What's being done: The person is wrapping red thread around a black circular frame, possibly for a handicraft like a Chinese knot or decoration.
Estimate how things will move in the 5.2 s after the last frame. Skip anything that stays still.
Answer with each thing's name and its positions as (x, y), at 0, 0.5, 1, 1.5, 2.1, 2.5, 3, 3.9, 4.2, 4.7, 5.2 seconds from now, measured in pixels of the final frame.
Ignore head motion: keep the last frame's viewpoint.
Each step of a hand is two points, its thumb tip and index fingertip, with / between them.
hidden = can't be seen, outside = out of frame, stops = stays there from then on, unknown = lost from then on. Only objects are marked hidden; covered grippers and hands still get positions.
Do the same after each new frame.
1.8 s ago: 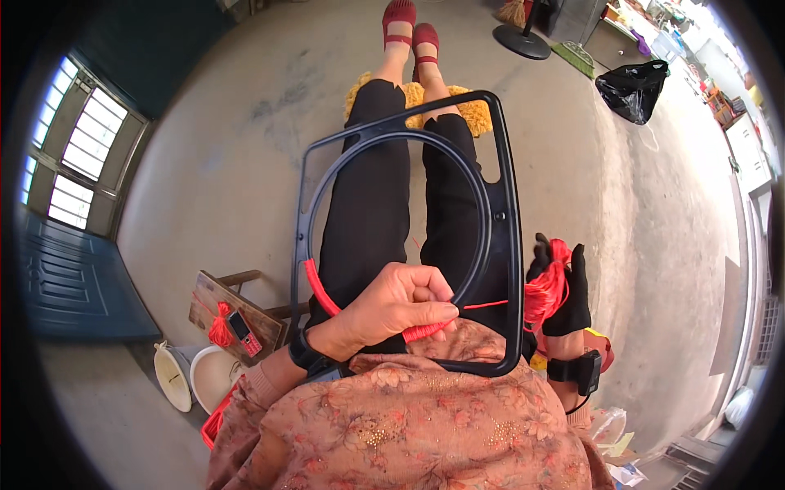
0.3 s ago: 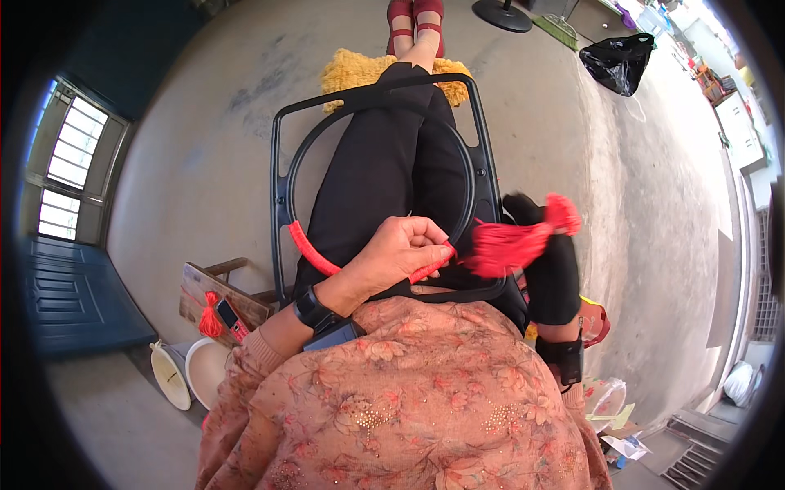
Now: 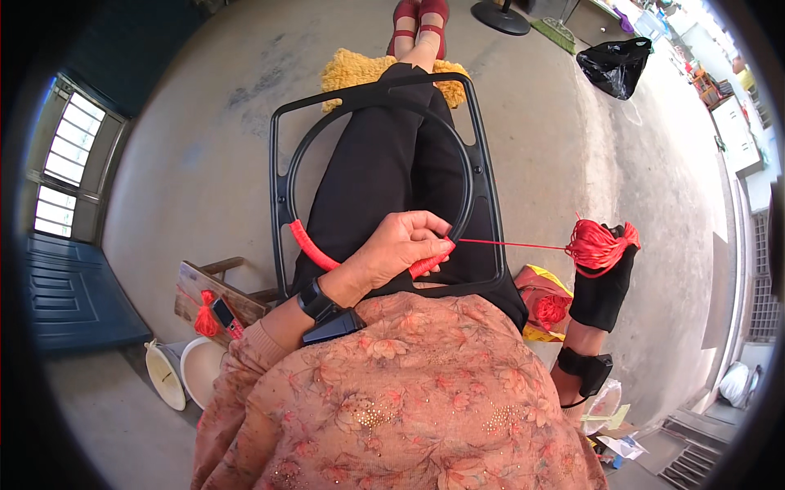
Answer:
red thread bundle: (599, 245) (622, 248) (458, 173) (439, 225) (510, 262) (650, 302) (581, 167) (436, 258) (598, 284) (617, 255) (450, 158)
left hand: (449, 242)/(449, 240) (447, 242)/(446, 243) (450, 252)/(444, 261) (445, 248)/(443, 246) (446, 235)/(447, 245) (446, 234)/(445, 245) (449, 234)/(448, 239) (447, 227)/(449, 233) (451, 234)/(445, 242) (443, 222)/(443, 232) (443, 234)/(439, 231)
right hand: (636, 249)/(623, 227) (640, 226)/(626, 223) (493, 189)/(484, 154) (450, 210)/(434, 175) (526, 263)/(514, 239) (658, 289)/(649, 278) (581, 175)/(590, 147) (457, 268)/(452, 239) (609, 269)/(587, 257) (631, 236)/(616, 227) (441, 196)/(427, 178)

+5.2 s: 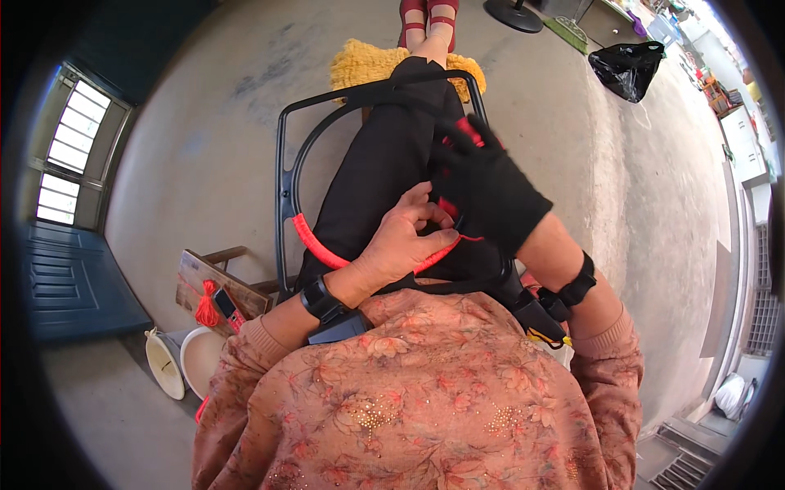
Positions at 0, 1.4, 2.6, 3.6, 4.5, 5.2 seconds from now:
red thread bundle: (461, 153) (623, 281) (445, 254) (455, 173) (494, 242) (599, 287)
right hand: (451, 192)/(438, 173) (633, 274)/(622, 267) (467, 266)/(461, 236) (484, 173)/(465, 156) (506, 252)/(501, 230) (640, 270)/(621, 256)

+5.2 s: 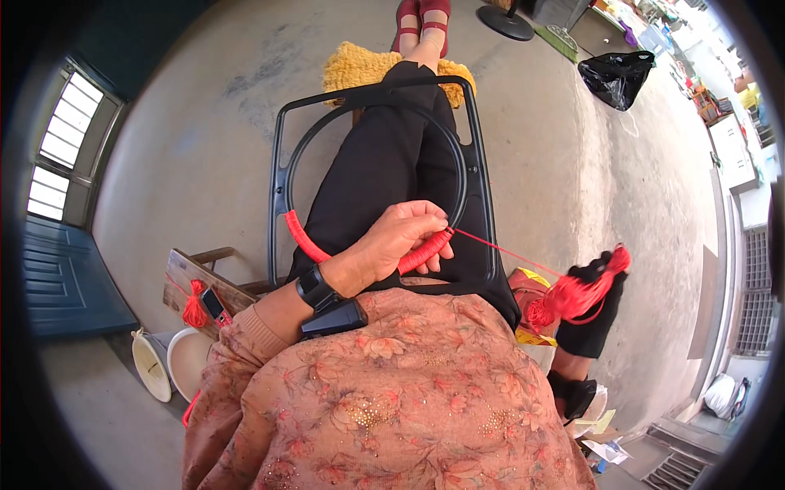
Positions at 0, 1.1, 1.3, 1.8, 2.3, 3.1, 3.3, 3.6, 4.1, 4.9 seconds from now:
red thread bundle: (586, 288) (446, 170) (426, 185) (458, 251) (508, 247) (612, 271) (585, 195) (442, 171) (439, 257) (623, 289)
left hand: (443, 218)/(444, 225) (443, 239)/(441, 235) (443, 238)/(439, 232) (445, 233)/(446, 231) (445, 222)/(447, 234) (442, 213)/(444, 223) (445, 222)/(445, 228) (440, 229)/(435, 228) (451, 223)/(451, 228) (441, 214)/(442, 226)
right hand: (627, 271)/(608, 257) (480, 191)/(471, 167) (451, 188)/(435, 173) (476, 253)/(463, 220) (554, 239)/(531, 222) (631, 251)/(619, 244) (586, 200)/(592, 172) (450, 191)/(441, 178) (460, 270)/(454, 234) (631, 276)/(620, 271)

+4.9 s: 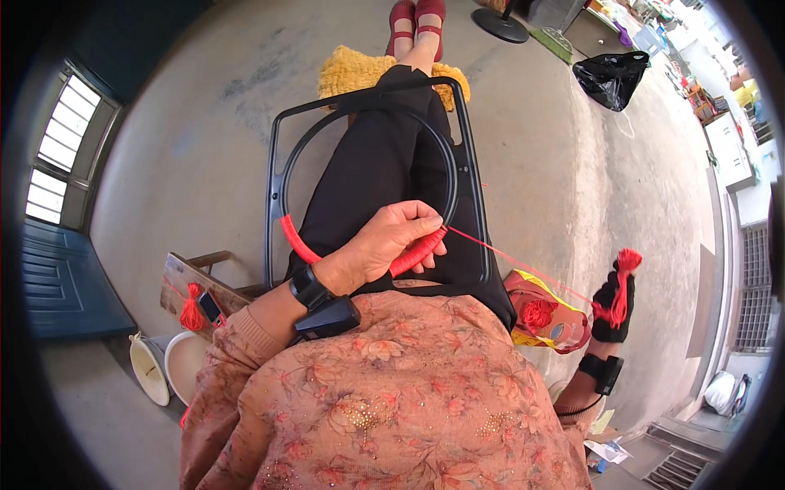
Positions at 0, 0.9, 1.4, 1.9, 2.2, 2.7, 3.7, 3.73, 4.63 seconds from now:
red thread bundle: (619, 289) (434, 224) (494, 261) (601, 263) (554, 154) (433, 215) (602, 255) (599, 243) (442, 251)
right hand: (627, 276)/(616, 271) (461, 219)/(447, 185) (514, 270)/(505, 243) (616, 255)/(601, 246) (554, 173)/(556, 146) (456, 211)/(440, 176) (613, 247)/(595, 234) (611, 239)/(594, 226) (464, 263)/(451, 227)

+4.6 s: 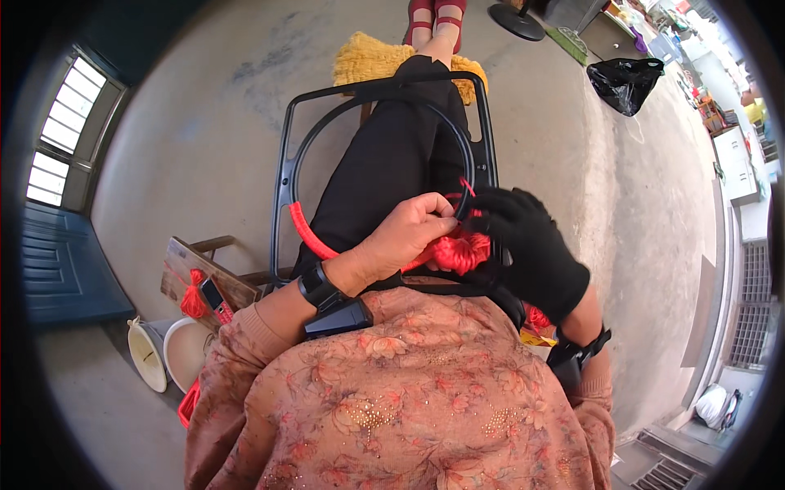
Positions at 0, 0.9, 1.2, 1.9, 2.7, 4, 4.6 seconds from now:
red thread bundle: (460, 249) (602, 236) (470, 150) (450, 257) (579, 277) (456, 170) (460, 245)
left hand: (455, 217)/(453, 224) (453, 205)/(454, 216) (457, 220)/(452, 224) (460, 219)/(460, 225) (449, 230)/(450, 247) (456, 223)/(452, 224) (458, 222)/(457, 226)
right hand: (481, 262)/(471, 225) (622, 216)/(604, 202) (507, 153)/(500, 125) (473, 265)/(465, 236) (590, 256)/(568, 263) (484, 183)/(470, 159) (487, 258)/(476, 221)

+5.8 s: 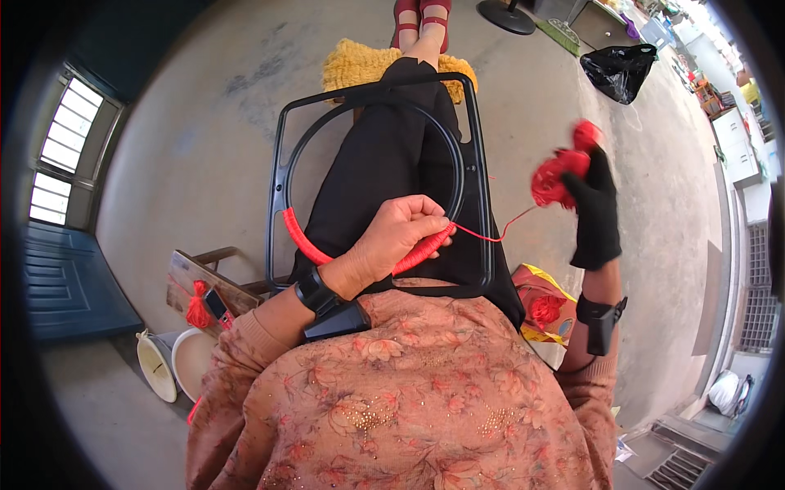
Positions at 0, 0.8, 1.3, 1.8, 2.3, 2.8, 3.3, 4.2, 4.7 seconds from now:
red thread bundle: (564, 169) (446, 221) (454, 242) (613, 263) (613, 269) (600, 225) (430, 159) (438, 243) (442, 249)
right hand: (567, 170)/(574, 141) (475, 216)/(467, 176) (469, 257)/(468, 233) (613, 238)/(602, 237) (627, 254)/(613, 244) (615, 214)/(604, 203) (468, 177)/(454, 151) (458, 253)/(452, 220) (462, 265)/(462, 233)

